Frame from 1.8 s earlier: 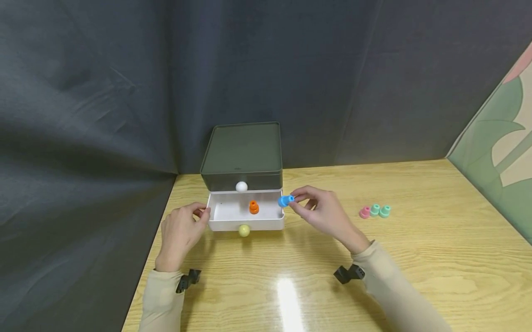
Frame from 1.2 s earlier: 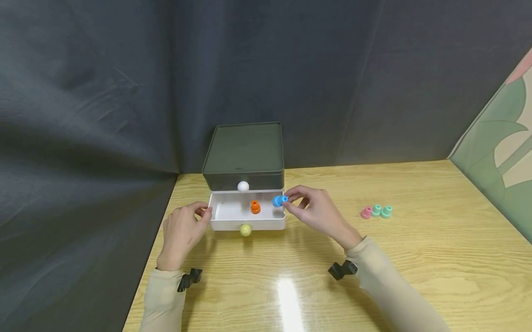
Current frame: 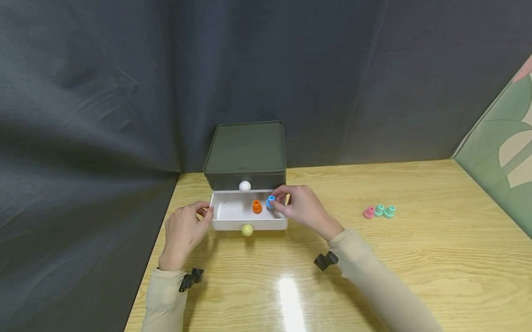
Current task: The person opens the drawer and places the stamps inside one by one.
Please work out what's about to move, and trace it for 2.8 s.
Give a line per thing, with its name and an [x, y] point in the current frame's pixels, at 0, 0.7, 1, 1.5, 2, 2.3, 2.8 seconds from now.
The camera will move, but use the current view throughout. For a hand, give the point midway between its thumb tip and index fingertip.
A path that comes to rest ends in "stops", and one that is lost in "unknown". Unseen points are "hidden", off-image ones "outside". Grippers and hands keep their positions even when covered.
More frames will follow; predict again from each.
right hand: [276, 202] [273, 205] [273, 206] [273, 206] [273, 206] [278, 204] [289, 205]

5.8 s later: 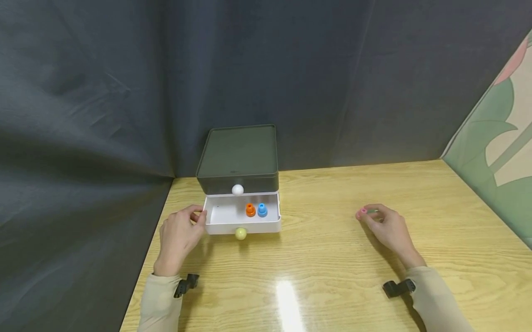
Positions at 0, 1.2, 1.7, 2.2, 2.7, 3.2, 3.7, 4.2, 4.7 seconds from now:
pink stamp: [361, 213] [351, 214] [340, 214] [329, 212] [313, 210] [300, 210] [285, 207] [270, 208] [264, 215]
right hand: [367, 211] [362, 216] [351, 216] [341, 212] [324, 211] [310, 211] [295, 207] [277, 207] [269, 214]

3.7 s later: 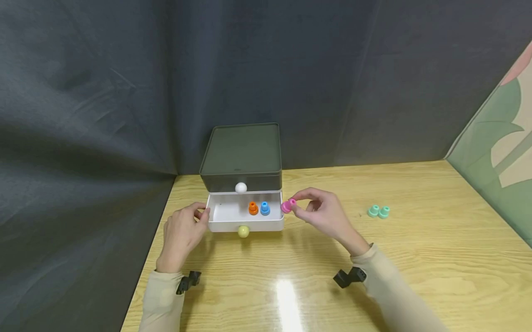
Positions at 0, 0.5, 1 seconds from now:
pink stamp: [288, 206] [273, 206] [268, 213]
right hand: [298, 206] [280, 206] [272, 212]

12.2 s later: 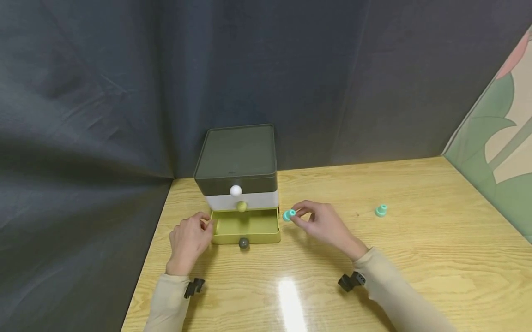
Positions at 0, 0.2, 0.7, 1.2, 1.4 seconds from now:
mint green stamp: [289, 215] [282, 216] [272, 216] [262, 218] [259, 219]
right hand: [297, 216] [290, 217] [280, 217] [269, 220] [266, 220]

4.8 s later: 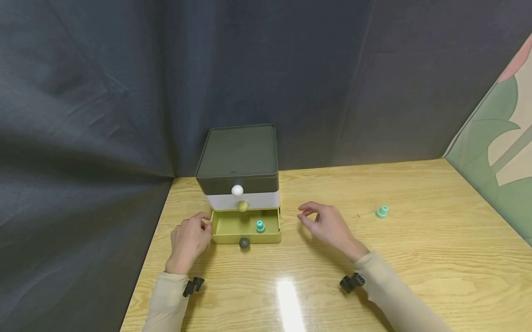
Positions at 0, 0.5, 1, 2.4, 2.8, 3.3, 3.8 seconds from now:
right hand: [306, 214] [324, 212] [341, 211] [385, 202] [388, 202] [388, 207] [388, 208]

